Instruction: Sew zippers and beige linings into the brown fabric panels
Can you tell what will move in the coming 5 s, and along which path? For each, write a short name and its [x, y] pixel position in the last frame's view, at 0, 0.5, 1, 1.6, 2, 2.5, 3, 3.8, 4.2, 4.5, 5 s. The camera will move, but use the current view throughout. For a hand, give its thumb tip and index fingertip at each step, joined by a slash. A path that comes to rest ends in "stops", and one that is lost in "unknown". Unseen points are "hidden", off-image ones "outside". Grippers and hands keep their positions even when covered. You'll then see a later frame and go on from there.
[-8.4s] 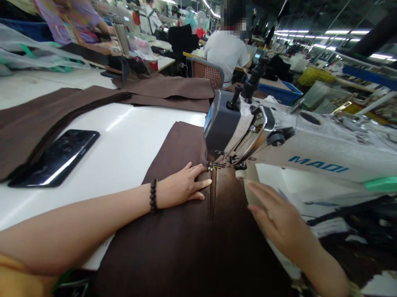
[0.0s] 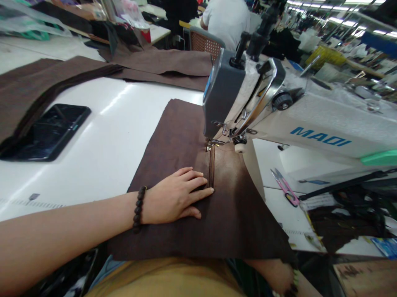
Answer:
brown fabric panel with zipper: [200, 181] [201, 182] [196, 181] [198, 181] [198, 180] [197, 174] [196, 165] [194, 149] stops
beige lining piece: [252, 165] [252, 165] [252, 167] [253, 167] [253, 166] [253, 163] [252, 160] [252, 155] hidden hidden hidden
left hand: [204, 214]/[215, 191] [204, 214]/[214, 191] [203, 215]/[214, 191] [202, 215]/[213, 191] [202, 212]/[213, 190] [203, 204]/[214, 184] [204, 191]/[214, 174] [205, 176]/[213, 162] [204, 178]/[210, 162] [204, 178]/[209, 164] [202, 181]/[209, 163]

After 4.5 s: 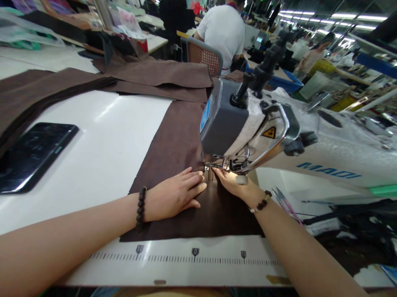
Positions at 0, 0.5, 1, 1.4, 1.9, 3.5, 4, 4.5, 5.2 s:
brown fabric panel with zipper: [191, 167] [191, 167] [190, 166] [189, 166] [190, 165] [190, 156] [192, 155] [197, 157] [223, 186]
left hand: [202, 204]/[207, 187] [200, 209]/[208, 186] [206, 212]/[211, 185] [205, 211]/[211, 186] [206, 207]/[211, 183] [205, 191]/[210, 175] [205, 191]/[210, 177] [196, 182]/[205, 174] [196, 222]/[202, 192]

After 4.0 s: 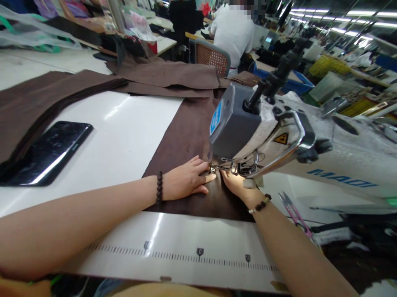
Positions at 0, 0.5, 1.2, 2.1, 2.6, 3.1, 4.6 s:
brown fabric panel with zipper: [198, 157] [203, 159] [229, 188] [245, 189] [245, 189] [257, 186] [263, 194]
beige lining piece: hidden hidden [248, 238] [251, 232] [251, 232] [232, 234] hidden
left hand: [210, 193]/[216, 179] [201, 183]/[211, 176] [201, 223]/[208, 194] [205, 185]/[210, 182] [212, 186]/[209, 187] [208, 174]/[211, 179] [220, 189]/[216, 190]

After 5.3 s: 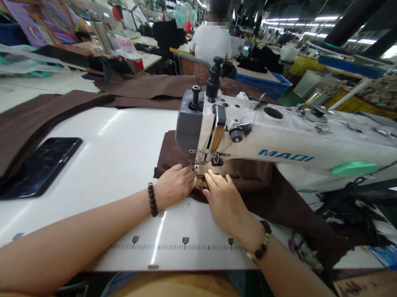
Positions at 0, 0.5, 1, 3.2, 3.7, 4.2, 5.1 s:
brown fabric panel with zipper: [239, 183] [230, 183] [224, 182] [221, 185] stops
left hand: [197, 182]/[191, 183] [200, 198]/[192, 183] [200, 200]/[196, 173] [200, 197]/[196, 173] stops

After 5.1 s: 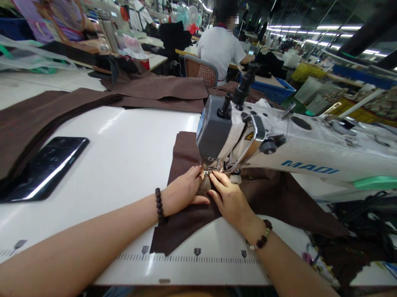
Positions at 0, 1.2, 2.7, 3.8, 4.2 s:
brown fabric panel with zipper: [231, 190] [228, 186] [221, 223] [214, 282] [239, 288]
left hand: [209, 204]/[207, 178] [208, 197]/[206, 173] [201, 204]/[206, 184] outside outside
right hand: [212, 189]/[208, 174] [225, 184]/[225, 175] [210, 202]/[210, 184] [228, 249]/[212, 233] outside/[228, 286]

